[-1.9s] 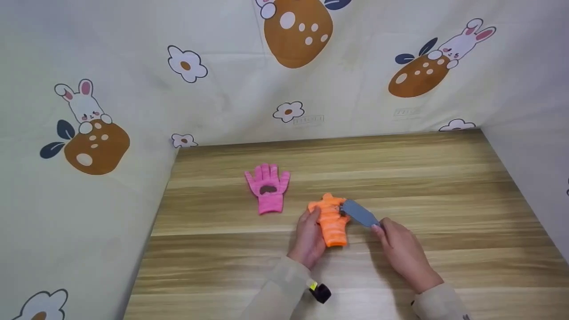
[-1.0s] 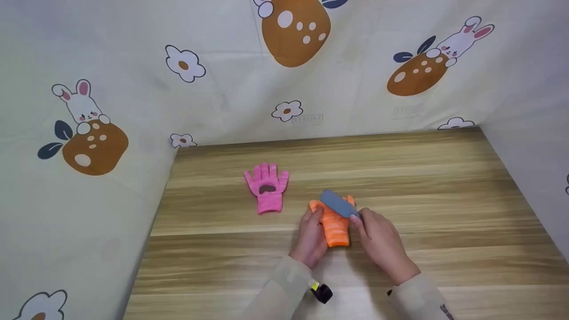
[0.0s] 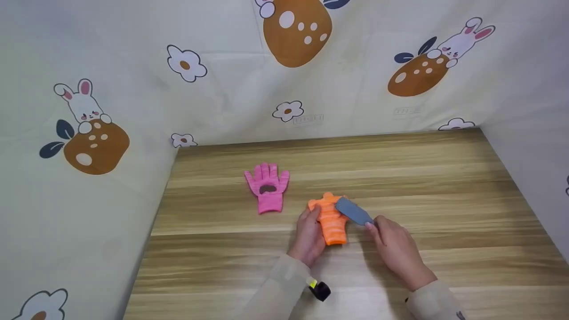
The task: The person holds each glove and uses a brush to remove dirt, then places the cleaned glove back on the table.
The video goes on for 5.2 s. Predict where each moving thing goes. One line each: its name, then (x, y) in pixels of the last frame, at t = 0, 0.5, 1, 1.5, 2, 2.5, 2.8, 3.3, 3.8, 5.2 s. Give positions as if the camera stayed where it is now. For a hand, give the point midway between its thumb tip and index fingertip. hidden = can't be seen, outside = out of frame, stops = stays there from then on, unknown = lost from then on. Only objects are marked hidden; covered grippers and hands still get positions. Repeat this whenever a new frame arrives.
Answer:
gray-blue handled brush: (357, 213) (364, 215) (367, 210) (336, 199) (333, 202) (342, 209) (345, 210) (350, 211) (355, 214) (332, 203)
right hand: (367, 230) (375, 232) (375, 226) (346, 216) (344, 218) (352, 225) (356, 227) (361, 229) (366, 230) (344, 219)

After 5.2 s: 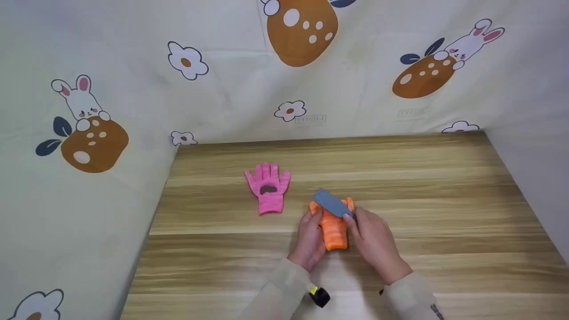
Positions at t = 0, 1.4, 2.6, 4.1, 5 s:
gray-blue handled brush: (333, 205) (356, 216) (355, 211) (353, 216) (362, 219)
right hand: (346, 222) (365, 232) (363, 227) (364, 232) (372, 235)

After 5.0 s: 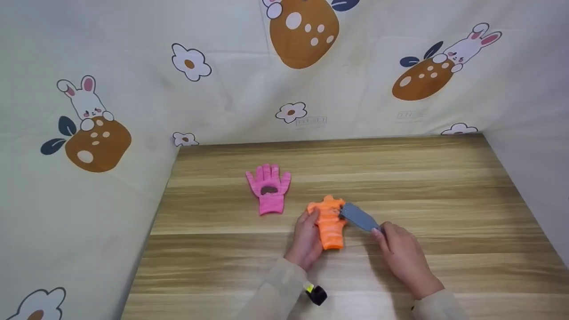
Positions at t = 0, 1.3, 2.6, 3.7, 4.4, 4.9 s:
gray-blue handled brush: (362, 220) (338, 210) (356, 219) (368, 217) (338, 211) (344, 214)
right hand: (372, 236) (350, 228) (366, 235) (377, 233) (348, 228) (354, 231)

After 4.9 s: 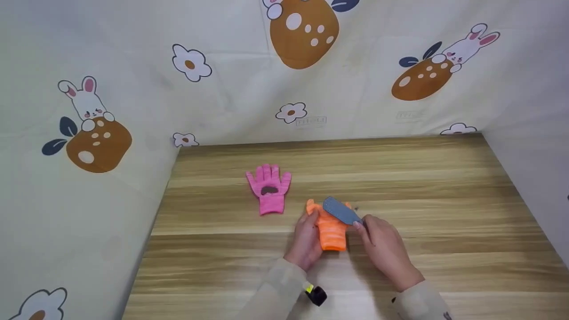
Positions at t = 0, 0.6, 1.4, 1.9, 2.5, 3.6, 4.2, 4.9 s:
gray-blue handled brush: (344, 213) (351, 215) (358, 217) (361, 217) (363, 218) (338, 213) (346, 216) (353, 217)
right hand: (355, 231) (360, 231) (369, 233) (371, 233) (374, 233) (348, 231) (357, 232) (364, 233)

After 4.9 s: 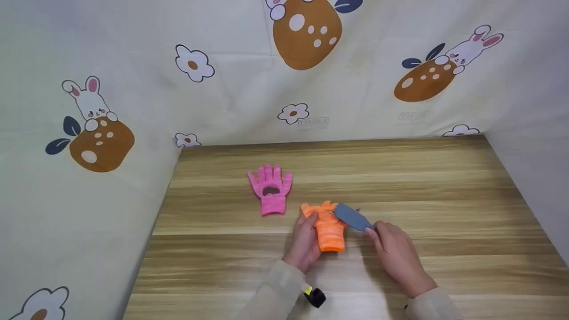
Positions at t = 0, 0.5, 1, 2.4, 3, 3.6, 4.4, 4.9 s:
gray-blue handled brush: (355, 219) (358, 220) (364, 220) (340, 217) (351, 219) (358, 219) (359, 213) (334, 211)
right hand: (365, 235) (370, 235) (375, 236) (351, 233) (362, 235) (370, 235) (368, 229) (346, 227)

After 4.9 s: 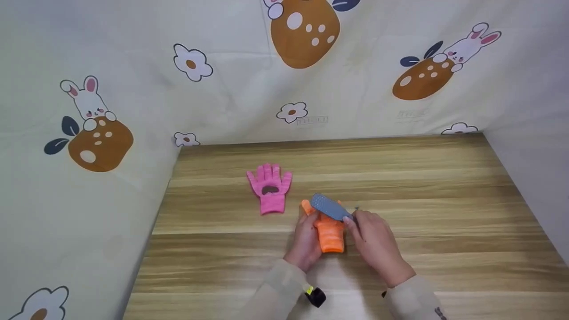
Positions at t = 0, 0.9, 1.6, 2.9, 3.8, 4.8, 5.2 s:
gray-blue handled brush: (333, 210) (341, 215) (353, 217) (360, 214) (342, 212) (352, 213) (358, 214)
right hand: (345, 226) (353, 231) (364, 233) (372, 229) (352, 228) (364, 229) (370, 231)

